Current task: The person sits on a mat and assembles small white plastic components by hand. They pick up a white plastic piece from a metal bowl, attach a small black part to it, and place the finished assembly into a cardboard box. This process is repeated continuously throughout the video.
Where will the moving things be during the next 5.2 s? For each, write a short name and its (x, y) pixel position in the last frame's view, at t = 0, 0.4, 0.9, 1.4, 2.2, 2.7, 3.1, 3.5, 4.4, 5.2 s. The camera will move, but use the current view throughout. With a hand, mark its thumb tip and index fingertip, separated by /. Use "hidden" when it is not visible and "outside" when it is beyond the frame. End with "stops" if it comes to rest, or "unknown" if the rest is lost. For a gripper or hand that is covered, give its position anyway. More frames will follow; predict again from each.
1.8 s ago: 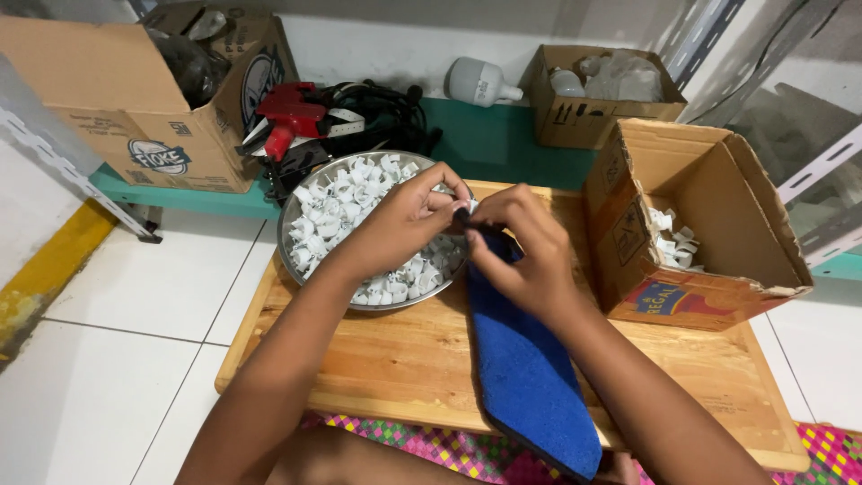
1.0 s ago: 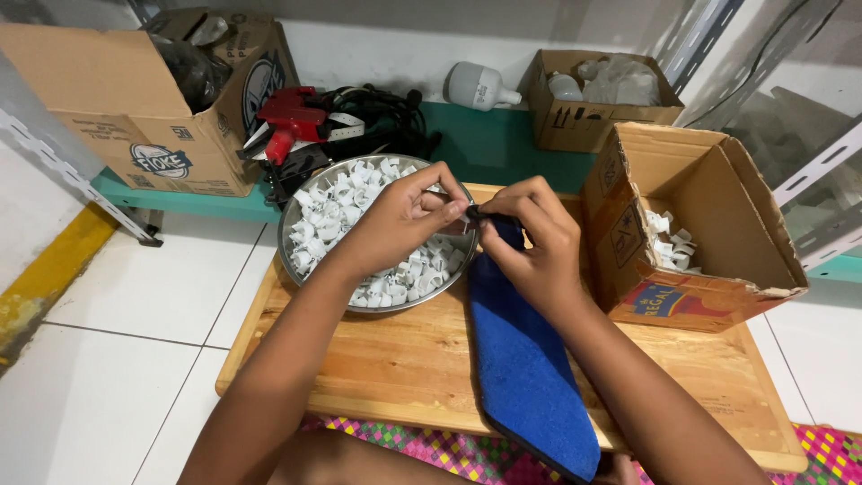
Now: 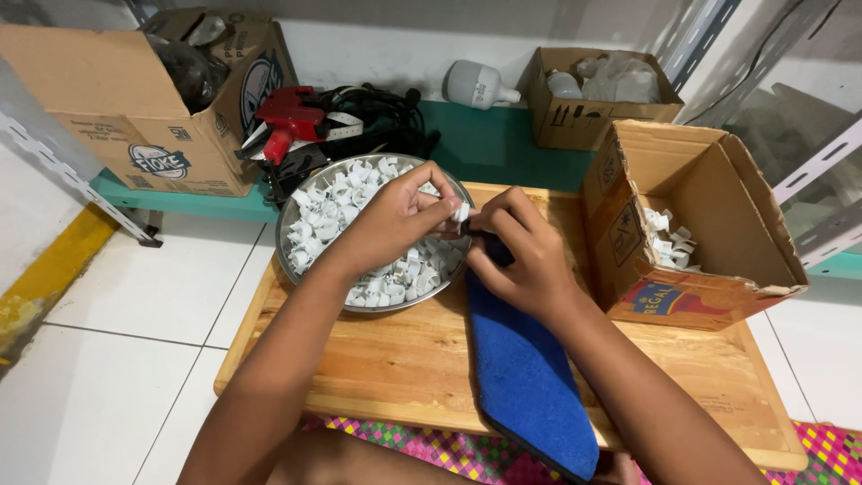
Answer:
small white plastic clip: (461, 213) (458, 205) (465, 203) (476, 208) (476, 196) (470, 205) (473, 204) (479, 200) (524, 217) hidden
left hand: (453, 205)/(457, 199) (450, 192)/(464, 180) (452, 199)/(461, 187) (470, 214)/(482, 196) (467, 203)/(468, 197) (462, 207)/(463, 209) (463, 209)/(464, 213) (468, 213)/(467, 215) (514, 228)/(509, 225) (674, 202)/(699, 185)
right hand: (475, 232)/(469, 230) (473, 219)/(474, 215) (473, 221)/(474, 215) (487, 217)/(491, 212) (490, 202)/(497, 182) (474, 210)/(476, 190) (485, 204)/(486, 184) (494, 199)/(496, 186) (495, 210)/(493, 192) (503, 208)/(508, 195)

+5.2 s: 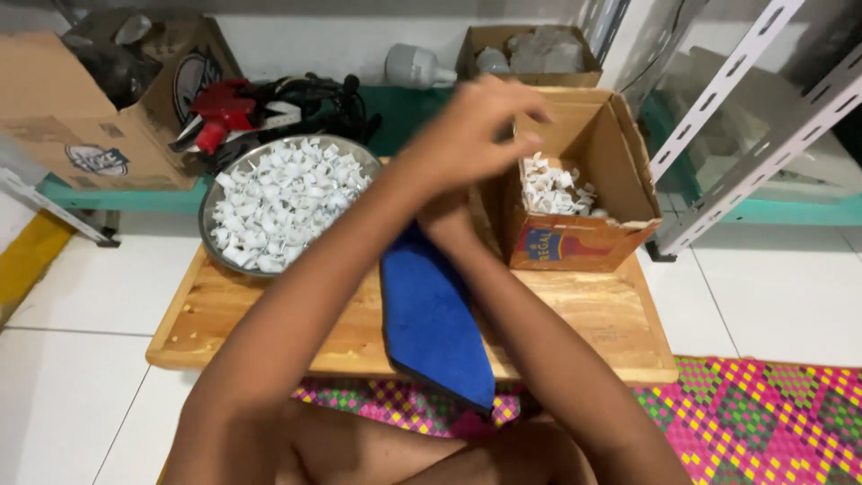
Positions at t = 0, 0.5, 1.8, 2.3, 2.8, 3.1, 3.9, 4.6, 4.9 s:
blue cloth with black trim: (431, 303) (433, 291) (422, 292) (407, 290) (409, 292) (401, 289) (399, 288) (412, 291) (412, 293)
small white plastic clip: hidden hidden hidden (331, 161) (339, 162) (342, 174) (342, 165) (339, 173) (340, 176)
left hand: (529, 139)/(548, 120) (311, 179)/(315, 174) (322, 183)/(320, 185) (333, 179)/(327, 126) (341, 181)/(335, 136) (349, 193)/(349, 159) (340, 185)/(339, 148) (340, 189)/(340, 151) (343, 193)/(343, 155)
right hand: (401, 165)/(404, 152) (393, 165)/(394, 150) (378, 180)/(368, 168) (358, 172)/(343, 163) (364, 171)/(358, 161) (357, 168)/(349, 164) (351, 168)/(346, 166) (368, 174)/(375, 160) (365, 181)/(374, 168)

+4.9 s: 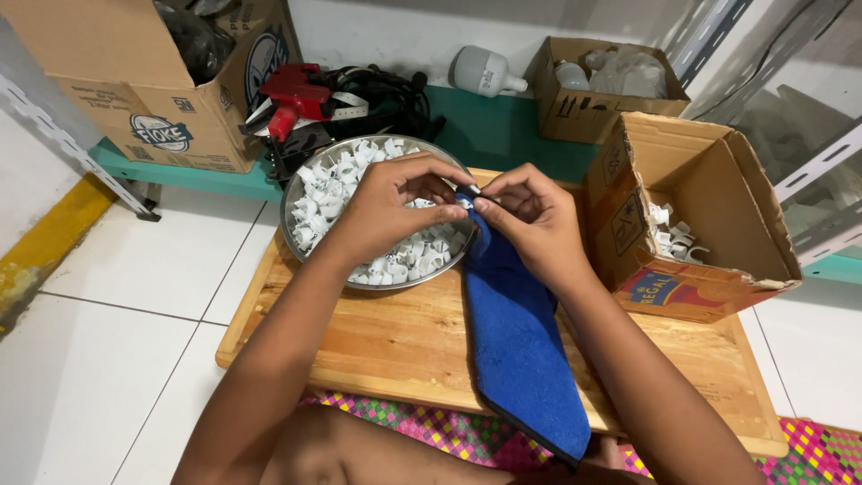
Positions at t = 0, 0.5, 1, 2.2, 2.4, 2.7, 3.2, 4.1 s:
right hand: (480, 208)/(492, 195) (477, 200)/(477, 195) (475, 214)/(471, 202) (473, 207)/(476, 207) (465, 220)/(470, 207) (484, 216)/(485, 200) (475, 219)/(486, 208) (477, 206)/(484, 196)

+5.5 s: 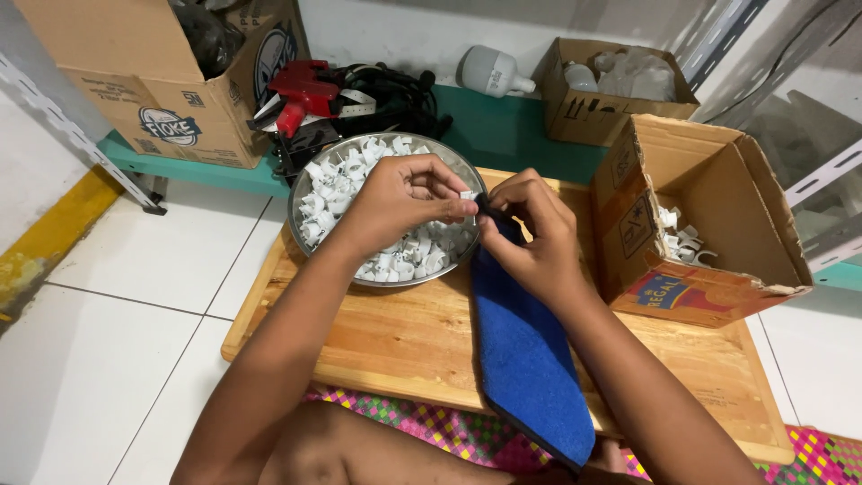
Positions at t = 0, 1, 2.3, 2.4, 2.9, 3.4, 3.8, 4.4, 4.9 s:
left hand: (472, 211)/(463, 188) (472, 204)/(474, 174) (475, 198)/(476, 180) (475, 195)/(474, 180) (478, 215)/(477, 200) (473, 205)/(476, 193) (471, 198)/(476, 190) (477, 224)/(483, 196) (476, 212)/(473, 186)
right hand: (479, 211)/(495, 208) (483, 209)/(492, 205) (486, 197)/(497, 197) (483, 202)/(497, 201) (494, 199)/(505, 201) (486, 209)/(498, 210) (485, 206)/(498, 212) (496, 199)/(508, 200) (484, 209)/(496, 207)

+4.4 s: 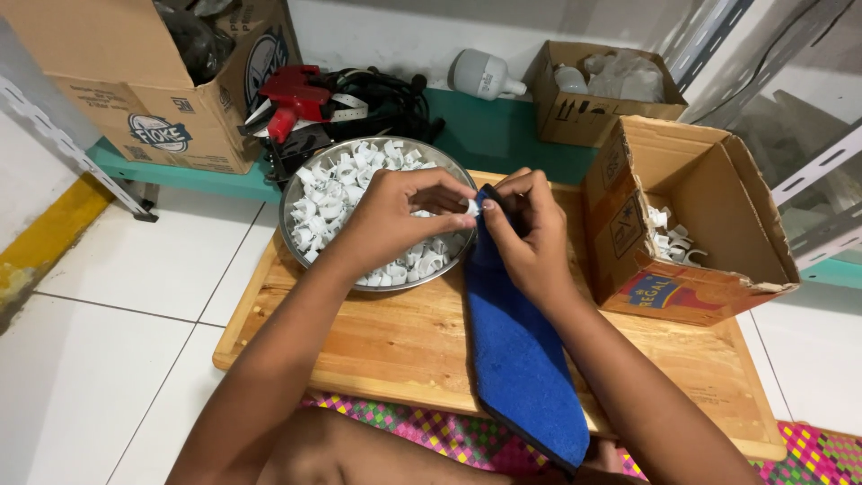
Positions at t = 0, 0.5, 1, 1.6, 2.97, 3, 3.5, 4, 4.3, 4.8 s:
left hand: (467, 227)/(473, 199) (466, 216)/(463, 190) (467, 225)/(460, 196) (465, 221)/(466, 199) (465, 210)/(473, 185) (463, 209)/(472, 184) (461, 209)/(469, 192) (455, 203)/(465, 185) stops
right hand: (486, 203)/(497, 203) (474, 213)/(486, 211) (477, 207)/(483, 203) (472, 211)/(479, 209) (487, 196)/(493, 190) (485, 196)/(492, 189) (490, 198)/(496, 191) (473, 204)/(486, 183) (485, 194)/(489, 182) (489, 196)/(494, 192)

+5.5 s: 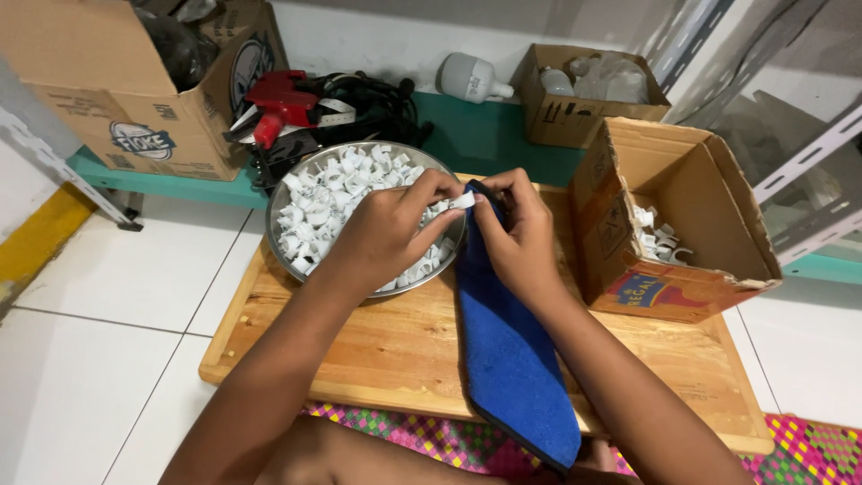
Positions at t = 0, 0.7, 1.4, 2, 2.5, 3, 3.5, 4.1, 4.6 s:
blue cloth with black trim: (509, 338) (508, 351) (505, 357) (499, 330) (505, 335) stops
small white plastic clip: (463, 201) (662, 252) hidden hidden hidden hidden hidden hidden hidden
small white plastic clip: hidden hidden hidden hidden hidden (440, 185) (462, 200) (458, 186) (469, 192)
left hand: (451, 217)/(453, 191) (655, 262)/(658, 242) (649, 246)/(649, 233) (526, 163)/(520, 155) (400, 219)/(402, 210) (433, 194)/(430, 165) (460, 218)/(459, 192) (460, 203)/(452, 169) (468, 214)/(468, 176)

